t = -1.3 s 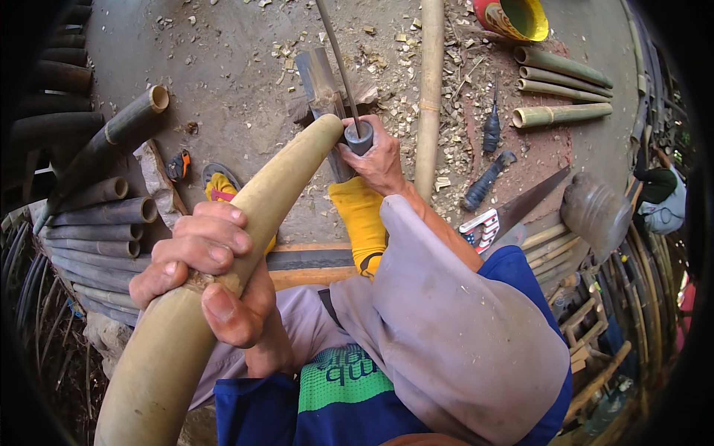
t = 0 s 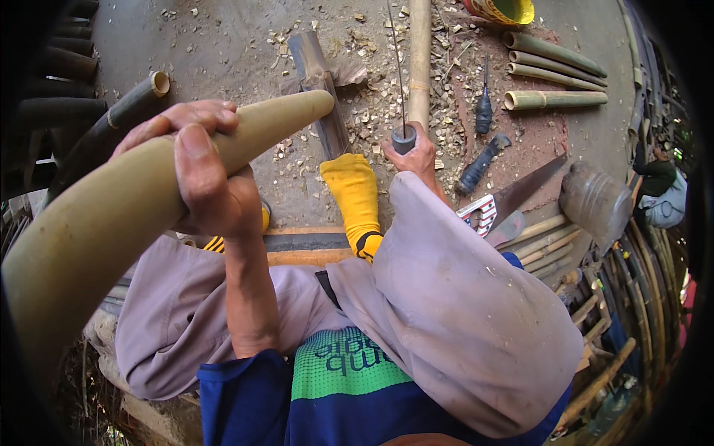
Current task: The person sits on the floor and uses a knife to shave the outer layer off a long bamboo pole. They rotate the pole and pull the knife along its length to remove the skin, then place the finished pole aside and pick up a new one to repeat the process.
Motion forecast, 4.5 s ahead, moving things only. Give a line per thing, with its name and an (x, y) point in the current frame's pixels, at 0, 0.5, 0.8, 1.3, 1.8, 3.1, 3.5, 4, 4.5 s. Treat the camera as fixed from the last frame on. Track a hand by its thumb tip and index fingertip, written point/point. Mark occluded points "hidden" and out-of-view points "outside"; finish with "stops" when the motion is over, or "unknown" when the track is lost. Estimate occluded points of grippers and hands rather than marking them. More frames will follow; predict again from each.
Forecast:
long pale green bamboo pole: (218, 145) (236, 138) (235, 118) (236, 117) (249, 143) (254, 119) (226, 130) (372, 34) (426, 52)
long dark machete knife: (399, 84) (419, 123) (401, 149) (397, 133) (429, 94) (397, 110) (435, 84) (470, 130) (462, 219)
left hand: (189, 141)/(171, 111) (198, 183)/(156, 145) (197, 186)/(157, 141) (195, 189)/(159, 142) (193, 172)/(166, 129) (203, 183)/(153, 154) (171, 139)/(151, 98) (410, 9)/(405, 21) (448, 121)/(434, 116)
right hand: (385, 141)/(402, 129) (457, 156)/(462, 154) (450, 149)/(454, 142) (448, 140)/(449, 128) (467, 123)/(472, 121) (447, 110)/(448, 99) (457, 128)/(462, 124) (423, 183)/(444, 174) (410, 253)/(436, 254)

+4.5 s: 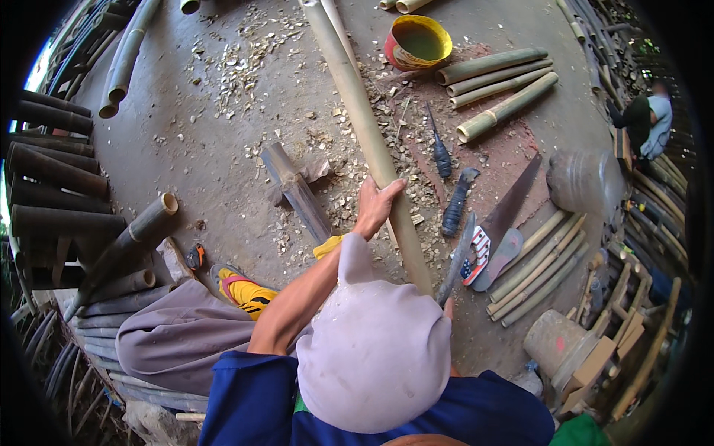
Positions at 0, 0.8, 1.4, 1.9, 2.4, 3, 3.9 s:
long pale green bamboo pole: (366, 128) (370, 89) stops
long dark machete knife: (459, 256) (390, 143) (380, 163) (337, 161) (276, 164) (316, 164) (416, 142)
left hand: (403, 181)/(393, 180) (403, 203)/(396, 194) (388, 204)/(392, 201) (348, 197)/(348, 196) (295, 192)/(300, 191) (333, 199)/(338, 201) (236, 235)/(238, 225)
right hand: (420, 303)/(446, 296) (393, 195)/(408, 187) (381, 229)/(399, 204) (397, 308)/(402, 294) (434, 295)/(445, 285) (378, 261)/(383, 231) (421, 194)/(435, 179)

